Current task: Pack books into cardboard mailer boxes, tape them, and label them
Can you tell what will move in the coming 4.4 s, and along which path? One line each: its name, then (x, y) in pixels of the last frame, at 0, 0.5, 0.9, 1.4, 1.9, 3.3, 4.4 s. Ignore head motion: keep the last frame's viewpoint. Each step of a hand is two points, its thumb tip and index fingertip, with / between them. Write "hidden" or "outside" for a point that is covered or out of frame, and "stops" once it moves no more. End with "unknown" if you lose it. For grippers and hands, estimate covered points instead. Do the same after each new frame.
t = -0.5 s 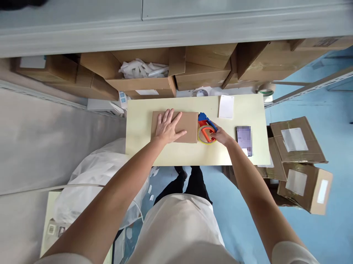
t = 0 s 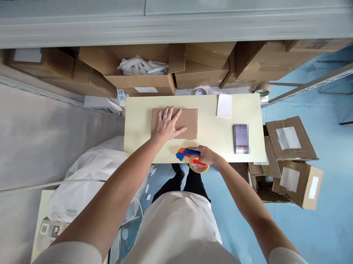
small brown cardboard mailer box: (174, 123) (175, 126) (176, 129) (177, 130) (177, 129) (173, 132) (173, 132)
orange and blue tape dispenser: (193, 158) (232, 125) outside outside outside outside hidden
white adhesive shipping label: hidden hidden hidden hidden hidden (230, 97) (213, 90)
left hand: (185, 129)/(180, 110) (165, 131)/(163, 121) (167, 136)/(165, 126) (162, 138)/(157, 127) (162, 145)/(158, 135) (221, 107)/(220, 103) (212, 85)/(208, 80)
right hand: (201, 159)/(190, 147) (249, 141)/(253, 112) outside (229, 24)/outside (197, 147)/(198, 134) (225, 117)/(220, 109) (225, 98)/(222, 102)

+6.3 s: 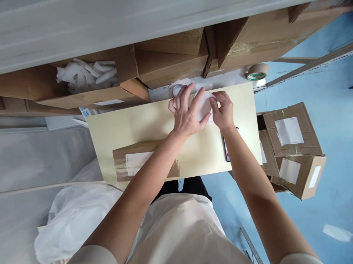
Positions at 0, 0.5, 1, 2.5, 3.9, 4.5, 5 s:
white adhesive shipping label: (204, 104) (203, 111) (195, 108) (198, 115) (156, 116) (136, 205) (129, 251)
stack of white labels: (209, 108) (209, 108) (209, 108) (209, 108) (200, 115) (205, 115) (205, 115)
left hand: (209, 112)/(204, 93) (203, 107)/(200, 98) (196, 103)/(195, 90) (192, 113)/(195, 114) (147, 111)/(150, 115) (85, 245)/(103, 209) outside/(110, 255)
right hand: (210, 99)/(204, 95) (203, 112)/(203, 107) (205, 113)/(204, 112) (208, 115)/(204, 112) (202, 124)/(202, 102) (151, 225)/(158, 191) outside

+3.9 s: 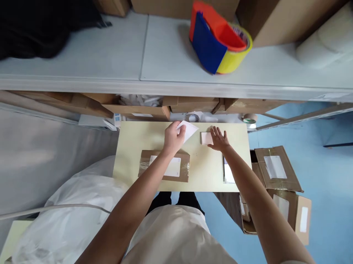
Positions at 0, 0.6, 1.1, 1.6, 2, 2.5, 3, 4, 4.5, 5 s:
white adhesive shipping label: (187, 131) (172, 182) (175, 199) (156, 220) (146, 232) (133, 233) (128, 224) (174, 189) (216, 177) (189, 172)
white label backing paper: hidden hidden hidden hidden hidden hidden hidden (139, 189) (130, 121) hidden
left hand: (185, 126)/(184, 129) (153, 186)/(154, 175) (158, 219)/(159, 202) (163, 242)/(167, 223) (154, 255)/(161, 237) (137, 259)/(150, 240) (133, 242)/(142, 237) (123, 195)/(123, 197) (121, 121)/(124, 122) unknown
right hand: (209, 145)/(211, 130) (184, 190)/(185, 175) (164, 223)/(157, 216) (168, 234)/(157, 231) (163, 247)/(146, 246) (151, 248)/(134, 245) (141, 244)/(126, 240) (191, 203)/(194, 201) (224, 196)/(227, 196) (199, 192)/(199, 191)

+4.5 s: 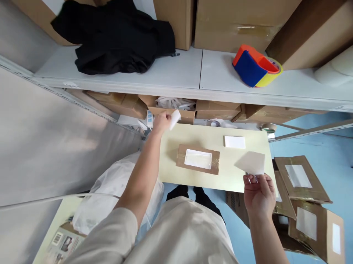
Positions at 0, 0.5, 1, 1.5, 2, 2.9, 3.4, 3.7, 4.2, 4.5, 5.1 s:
small brown cardboard mailer box: (197, 159) (197, 159) (197, 159) (197, 159) (197, 159) (197, 159) (197, 159) (197, 159) (199, 158) (230, 171) (325, 239)
white adhesive shipping label: (251, 163) (229, 157) (219, 150) (211, 172) (200, 161) (198, 159) (199, 158) (197, 158) (199, 158) (236, 174) outside
right hand: (260, 176)/(262, 177) (240, 171)/(239, 171) (221, 174)/(219, 170) (230, 171)/(228, 170) (212, 163)/(213, 160) (201, 166)/(202, 155) (202, 169)/(209, 156) (203, 165)/(212, 153) (213, 165)/(218, 157) (261, 197)/(262, 184) outside

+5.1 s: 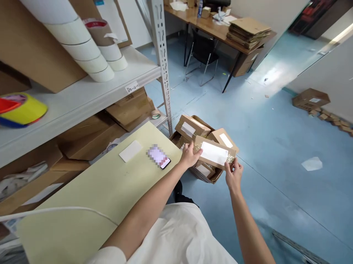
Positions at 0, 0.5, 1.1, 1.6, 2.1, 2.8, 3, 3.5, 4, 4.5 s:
small brown cardboard mailer box: (214, 153) (208, 149) stops
left hand: (201, 149)/(193, 141) (179, 164)/(178, 156) outside/(68, 258) outside outside unknown
right hand: (226, 163)/(234, 157) (209, 175)/(215, 164) (112, 241)/(105, 234) outside outside outside unknown

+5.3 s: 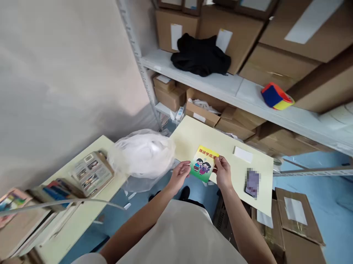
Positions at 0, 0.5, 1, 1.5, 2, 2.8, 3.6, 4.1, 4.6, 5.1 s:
yellow and green children's book: (204, 163) (222, 156) (224, 148) (233, 146) (238, 150) (237, 154) (238, 155) (231, 150) (208, 133) (189, 126)
left hand: (191, 168)/(191, 165) (211, 162)/(208, 164) (213, 150)/(211, 151) (223, 147)/(224, 150) (229, 155)/(227, 156) (226, 158)/(223, 159) (226, 156)/(224, 158) (221, 151)/(219, 153) (202, 138)/(201, 134) (184, 128)/(185, 127)
right hand: (216, 158)/(215, 161) (238, 149)/(233, 155) (239, 144)/(235, 143) (243, 139)/(240, 143) (251, 142)/(247, 142) (253, 146)/(247, 142) (243, 144)/(239, 144) (239, 155)/(237, 155) (213, 135)/(214, 137) (192, 129)/(192, 128)

